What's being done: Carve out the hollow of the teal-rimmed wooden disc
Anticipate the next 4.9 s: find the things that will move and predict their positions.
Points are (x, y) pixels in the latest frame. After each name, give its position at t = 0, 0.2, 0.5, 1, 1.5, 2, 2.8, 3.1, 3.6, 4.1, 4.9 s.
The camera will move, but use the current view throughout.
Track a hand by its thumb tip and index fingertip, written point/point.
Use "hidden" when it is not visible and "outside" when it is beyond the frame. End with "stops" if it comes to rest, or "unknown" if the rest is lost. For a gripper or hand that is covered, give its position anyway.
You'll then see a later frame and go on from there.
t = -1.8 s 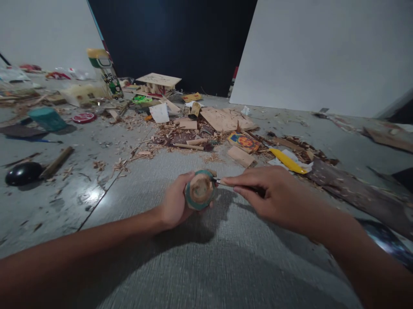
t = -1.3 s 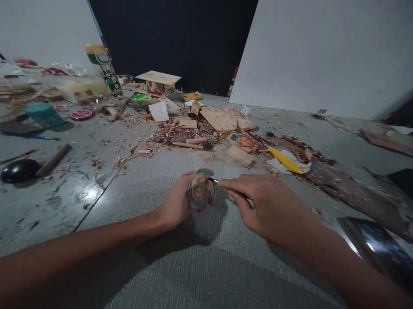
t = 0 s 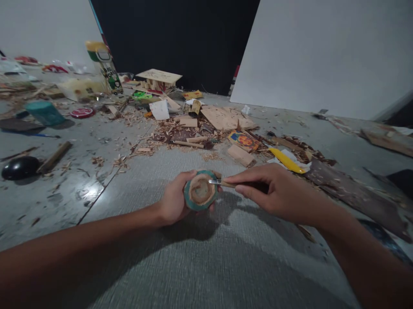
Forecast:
wood-handled carving gouge: (236, 185) (242, 190) (237, 191) (238, 192) (242, 189) (237, 196) (233, 188) (238, 190) (236, 193) (232, 187) (237, 192)
left hand: (200, 171)/(222, 184) (200, 171)/(221, 180) (201, 171)/(221, 175) (197, 171)/(218, 186) (197, 170)/(219, 176) (200, 173)/(220, 176) (191, 166)/(213, 177) (195, 168)/(221, 176) (196, 171)/(219, 178) (193, 167)/(215, 182) (197, 169)/(220, 173)
right hand: (238, 188)/(219, 187) (241, 192)/(221, 189) (237, 193)/(217, 194) (238, 193)/(216, 191) (241, 191)/(221, 189) (234, 196)/(213, 197) (231, 189)/(214, 184) (237, 191)/(218, 188) (235, 194)/(215, 191) (231, 189)/(215, 185) (234, 192)/(216, 190)

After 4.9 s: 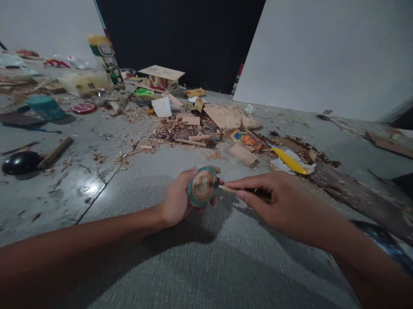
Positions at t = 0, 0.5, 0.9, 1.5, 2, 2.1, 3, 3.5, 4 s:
right hand: (238, 192)/(219, 189) (239, 194)/(218, 191) (235, 193)/(218, 189) (239, 193)/(220, 189) (234, 194)/(217, 189) (233, 193)/(216, 188) (243, 191)/(225, 188) (236, 194)/(215, 193) (238, 198)/(214, 196)

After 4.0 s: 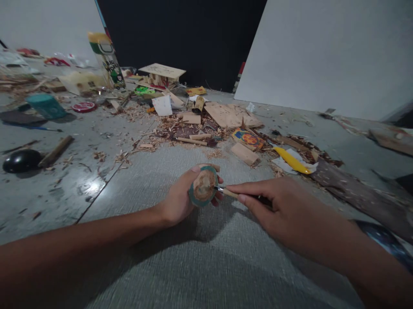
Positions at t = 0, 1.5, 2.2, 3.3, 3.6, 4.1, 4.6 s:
wood-handled carving gouge: (241, 197) (251, 206) (241, 209) (251, 206) (250, 205) (245, 208) (247, 209)
right hand: (239, 197)/(215, 195) (249, 205)/(225, 195) (239, 208)/(219, 200) (248, 207)/(227, 196) stops

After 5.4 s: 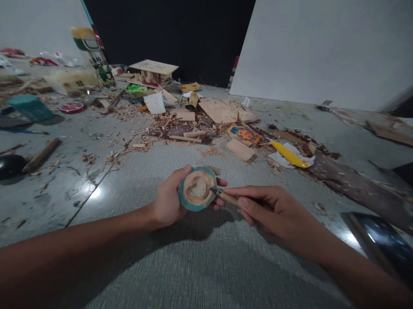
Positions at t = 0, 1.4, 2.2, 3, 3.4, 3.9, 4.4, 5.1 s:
teal-rimmed wooden disc: (197, 188) (200, 188) (196, 183) (197, 184) (193, 181) (193, 178) (209, 164) (194, 122)
wood-handled carving gouge: (236, 202) (242, 211) (228, 208) (226, 209) (217, 206) (223, 206) (235, 199) (221, 155)
left hand: (196, 165)/(226, 173) (198, 166)/(220, 173) (189, 162)/(212, 170) (195, 166)/(208, 169) (187, 163)/(209, 168) (184, 158)/(209, 161) (214, 135)/(224, 136) (189, 94)/(205, 94)
right hand: (235, 199)/(217, 195) (236, 211)/(213, 200) (229, 207)/(210, 193) (225, 209)/(204, 200) (219, 211)/(203, 200) (224, 206)/(209, 193) (235, 200)/(210, 186) (223, 155)/(198, 145)

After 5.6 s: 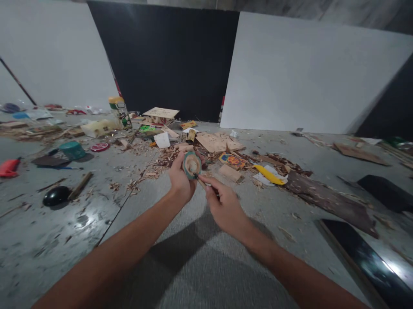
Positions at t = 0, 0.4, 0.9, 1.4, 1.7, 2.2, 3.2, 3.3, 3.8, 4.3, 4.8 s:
teal-rimmed wooden disc: (192, 165) (187, 163) (193, 171) (184, 168) (184, 164) (192, 172) (188, 169) (190, 169) (194, 173) (192, 174) (191, 167)
wood-handled carving gouge: (206, 185) (208, 185) (207, 189) (203, 193) (204, 190) (204, 194) (204, 196) (204, 196) (204, 195) (200, 200) (202, 195)
left hand: (184, 152)/(191, 151) (178, 152)/(186, 151) (197, 161)/(205, 160) (193, 158)/(201, 163) (184, 148)/(196, 151) (194, 163)/(202, 161) (183, 159)/(187, 154) (186, 159)/(193, 153) (195, 167)/(206, 164) (191, 168)/(194, 161) (182, 154)/(193, 149)
right hand: (207, 187)/(195, 176) (207, 186)/(198, 174) (207, 190)/(195, 182) (203, 194)/(192, 186) stops

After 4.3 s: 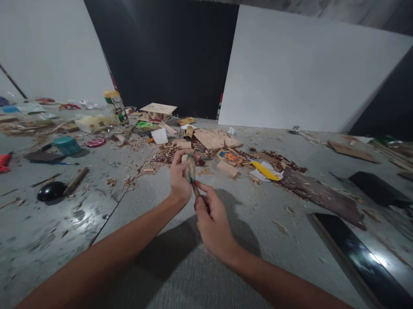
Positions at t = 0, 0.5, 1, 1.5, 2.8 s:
teal-rimmed wooden disc: (190, 168) (189, 161) (196, 162) (185, 164) (194, 166)
wood-handled carving gouge: (197, 194) (200, 189) (207, 185) (213, 180) (213, 188)
left hand: (189, 163)/(192, 156) (180, 148)/(191, 144) (191, 155)/(199, 146) (183, 155)/(191, 138) (198, 154)/(207, 158)
right hand: (196, 193)/(191, 182) (197, 192)/(191, 180) (203, 186)/(194, 174) (209, 185)/(199, 170) (214, 192)/(198, 180)

